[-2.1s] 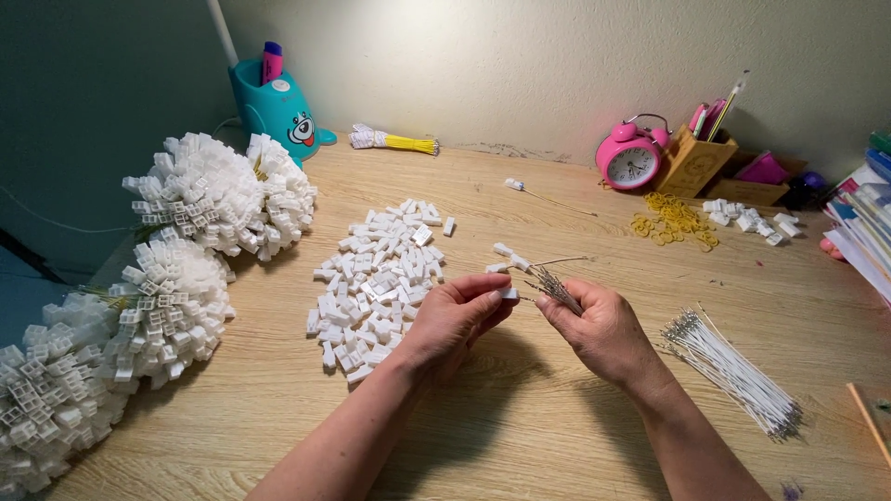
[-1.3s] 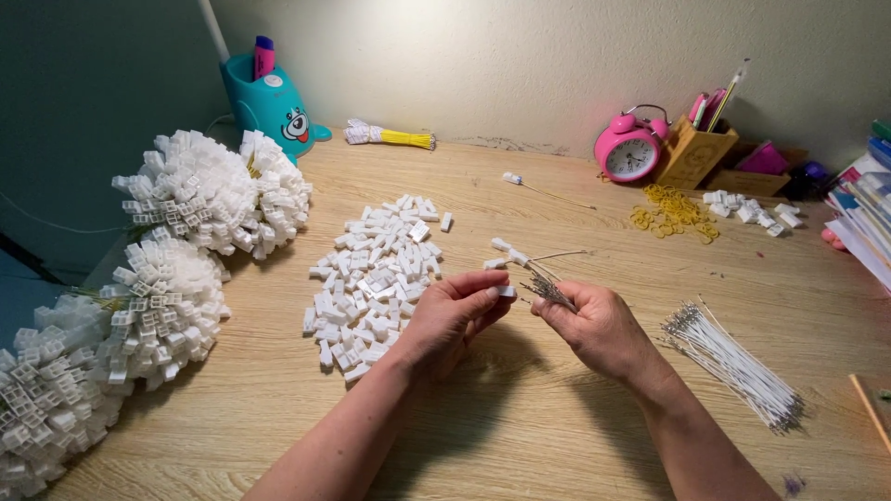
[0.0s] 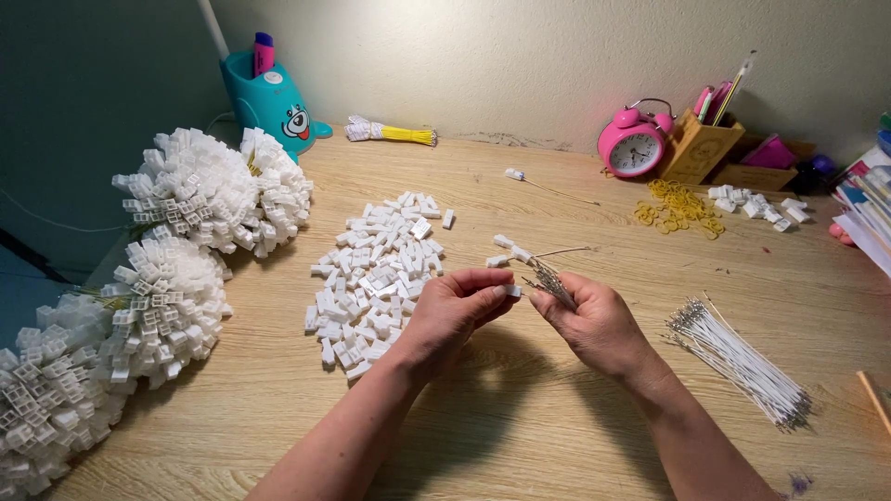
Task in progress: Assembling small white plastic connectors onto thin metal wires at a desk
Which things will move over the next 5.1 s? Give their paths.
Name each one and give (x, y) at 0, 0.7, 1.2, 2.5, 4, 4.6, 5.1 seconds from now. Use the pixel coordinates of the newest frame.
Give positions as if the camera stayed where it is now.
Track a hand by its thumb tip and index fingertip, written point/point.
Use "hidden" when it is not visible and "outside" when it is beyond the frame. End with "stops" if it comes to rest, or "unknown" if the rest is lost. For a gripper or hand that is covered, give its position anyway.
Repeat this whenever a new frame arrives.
handful of thin metal-tipped wires: (555, 285) (550, 284) (576, 269) (569, 279) (550, 292) stops
small white plastic connector: (512, 289) (513, 291) (515, 270) stops
small white plastic connector: hidden hidden hidden (489, 282) (510, 292) stops
left hand: (510, 289)/(511, 272) (512, 291)/(515, 272) (461, 330)/(453, 326) (497, 281)/(506, 274) (508, 276)/(506, 286) stops
right hand: (535, 296)/(550, 316) (531, 295)/(541, 312) (567, 269)/(573, 285) (538, 284)/(543, 294) (534, 300)/(538, 300) (533, 309)/(528, 294) (535, 302)/(535, 309)

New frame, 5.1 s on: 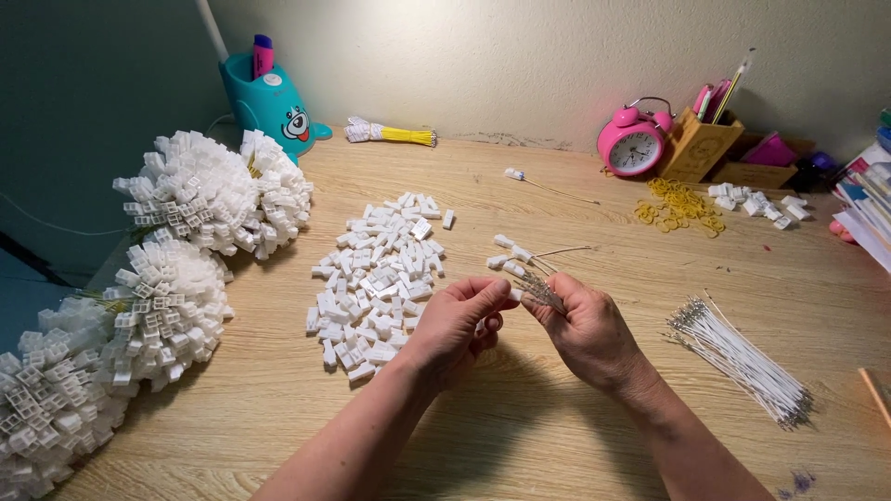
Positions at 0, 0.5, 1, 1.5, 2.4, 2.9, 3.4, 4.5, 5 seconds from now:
handful of thin metal-tipped wires: (546, 292) (559, 263) (542, 283) (559, 285) (564, 280) (573, 277) (573, 278) (558, 285) (553, 286)
small white plastic connector: (514, 294) (516, 269) hidden hidden hidden hidden hidden hidden hidden
small white plastic connector: hidden hidden hidden hidden (487, 276) (491, 277) (496, 278) (511, 287) (515, 293)
left hand: (509, 277)/(505, 289) (494, 274)/(484, 264) (514, 279)/(516, 273) (511, 283)/(509, 283) (499, 276)/(492, 261) (496, 279)/(496, 268) (494, 283)/(493, 261) (507, 289)/(502, 265) (510, 291)/(503, 271)
right hand: (534, 301)/(535, 307) (555, 269)/(557, 282) (526, 296)/(531, 321) (532, 288)/(532, 302) (533, 288)/(538, 291) (540, 283)/(544, 283) (540, 288)/(546, 282) (538, 293)/(541, 303) (535, 297)/(542, 309)

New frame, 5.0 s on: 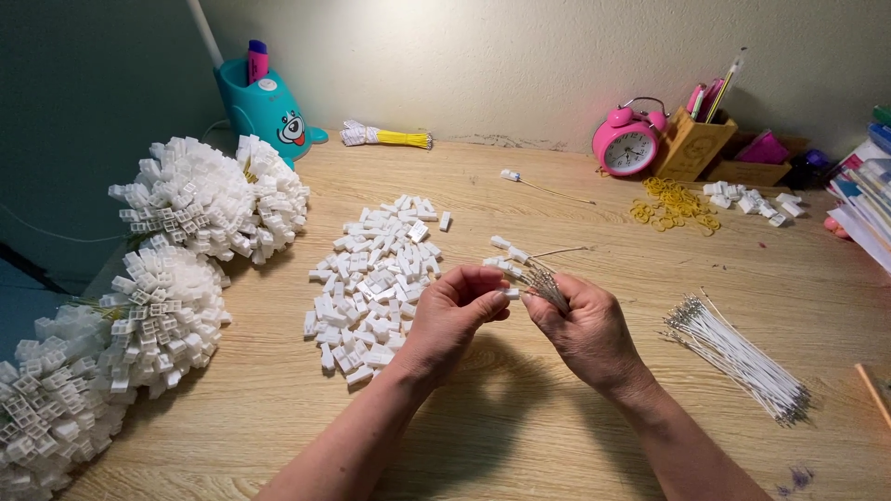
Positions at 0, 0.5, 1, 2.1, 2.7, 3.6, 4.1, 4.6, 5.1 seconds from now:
handful of thin metal-tipped wires: (548, 287) (577, 278) (568, 272) (548, 284) (555, 281) (564, 278) (552, 284) stops
left hand: (506, 292)/(499, 272) (497, 290)/(499, 274) (463, 276)/(472, 253) (511, 281)/(515, 283) (507, 284)/(512, 283) (492, 287)/(503, 275) (493, 286)/(502, 281) (498, 288)/(505, 286) (499, 290)/(505, 284)
right hand: (531, 298)/(538, 309) (563, 284)/(565, 294) (556, 286)/(563, 301) (532, 294)/(531, 306) (530, 292)/(535, 297) (541, 292)/(545, 289) (536, 298)/(547, 301) (532, 305)/(540, 305) (537, 303)/(542, 310)

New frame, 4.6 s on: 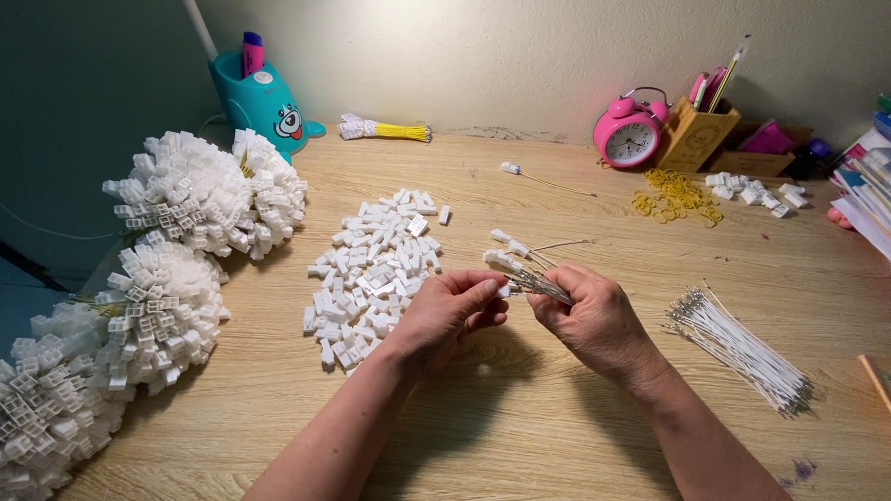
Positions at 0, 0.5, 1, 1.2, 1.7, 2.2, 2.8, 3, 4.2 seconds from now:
handful of thin metal-tipped wires: (547, 287) (550, 283) (541, 287) (536, 294) (647, 225) (603, 266) (564, 290) (558, 291) (571, 298)
left hand: (497, 282)/(505, 280) (499, 284)/(504, 278) (503, 287)/(508, 281) (503, 285)/(507, 281) (501, 282)/(503, 274) (448, 283)/(460, 270) (451, 308)/(447, 305) (482, 286)/(484, 281) (505, 310)/(509, 289)
right hand: (531, 298)/(540, 298) (536, 297)/(542, 303) (530, 299)/(537, 302) (525, 304)/(530, 306) (633, 228)/(622, 247) (583, 260)/(566, 262) (531, 293)/(530, 293) (525, 297)/(531, 300) (552, 305)/(549, 309)

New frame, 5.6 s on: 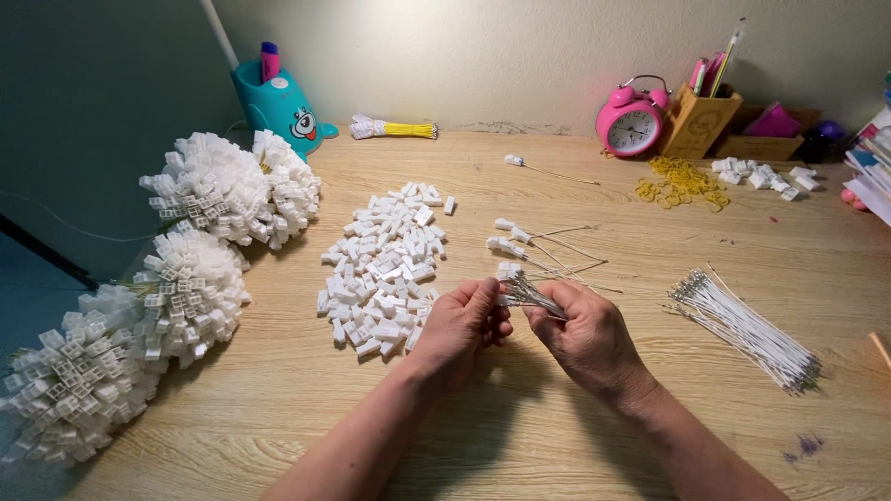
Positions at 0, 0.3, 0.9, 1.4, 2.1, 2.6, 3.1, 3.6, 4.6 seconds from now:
handful of thin metal-tipped wires: (537, 296) (534, 301) (560, 264) (612, 251) (609, 248) (649, 237) (556, 289) (560, 279) (580, 274)
small white plastic connector: (503, 299) (504, 292) (507, 279) (507, 279) hidden hidden hidden hidden hidden
left hand: (496, 277)/(509, 292) (500, 276)/(510, 293) (439, 302)/(442, 294) (452, 307)/(447, 291) (541, 288)/(539, 288) (544, 278)/(549, 265) (519, 288)/(520, 286) (515, 288)/(517, 285) (504, 292)/(512, 274)
right hand: (526, 309)/(527, 304) (528, 313)/(525, 308) (561, 269)/(557, 274) (594, 252)/(583, 251) (593, 248)/(588, 269) (620, 236)/(620, 255) (532, 302)/(534, 306) (545, 289)/(543, 298) (561, 295)/(562, 293)

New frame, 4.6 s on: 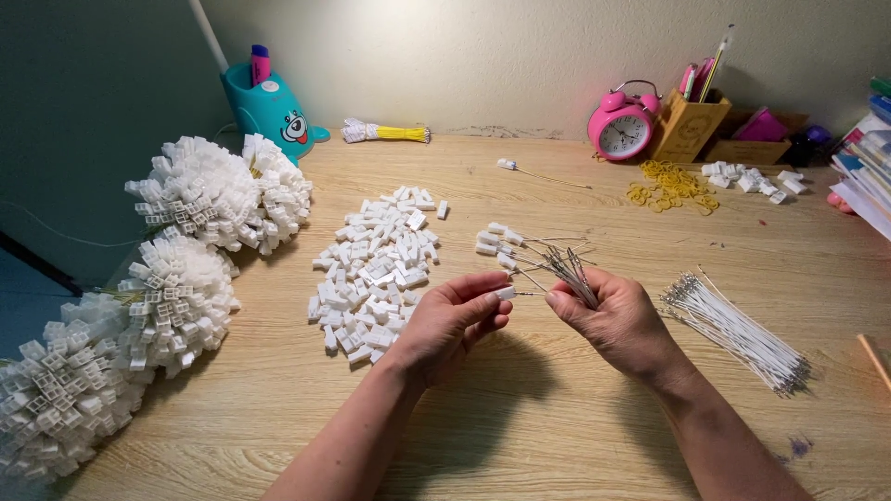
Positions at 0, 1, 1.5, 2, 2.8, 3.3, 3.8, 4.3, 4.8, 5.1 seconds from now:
handful of thin metal-tipped wires: (574, 277) (569, 283) (560, 287) (553, 294) (594, 258) (610, 270) (568, 276) (541, 288) stops
left hand: (498, 296)/(505, 278) (499, 294)/(494, 263) (505, 300)/(499, 269) (515, 303)/(506, 276) (509, 272)/(510, 256) (460, 252)/(474, 238) (462, 357)/(430, 344) (491, 304)/(498, 273) (502, 288)/(506, 292) (502, 292)/(507, 297)
right hand: (555, 298)/(555, 297) (552, 302)/(552, 301) (548, 301)/(555, 311) (540, 305)/(541, 308) (581, 265)/(571, 288) (591, 265)/(573, 269) (549, 280)/(533, 280) (526, 292)/(523, 311) (524, 293)/(525, 317) (524, 300)/(530, 312)

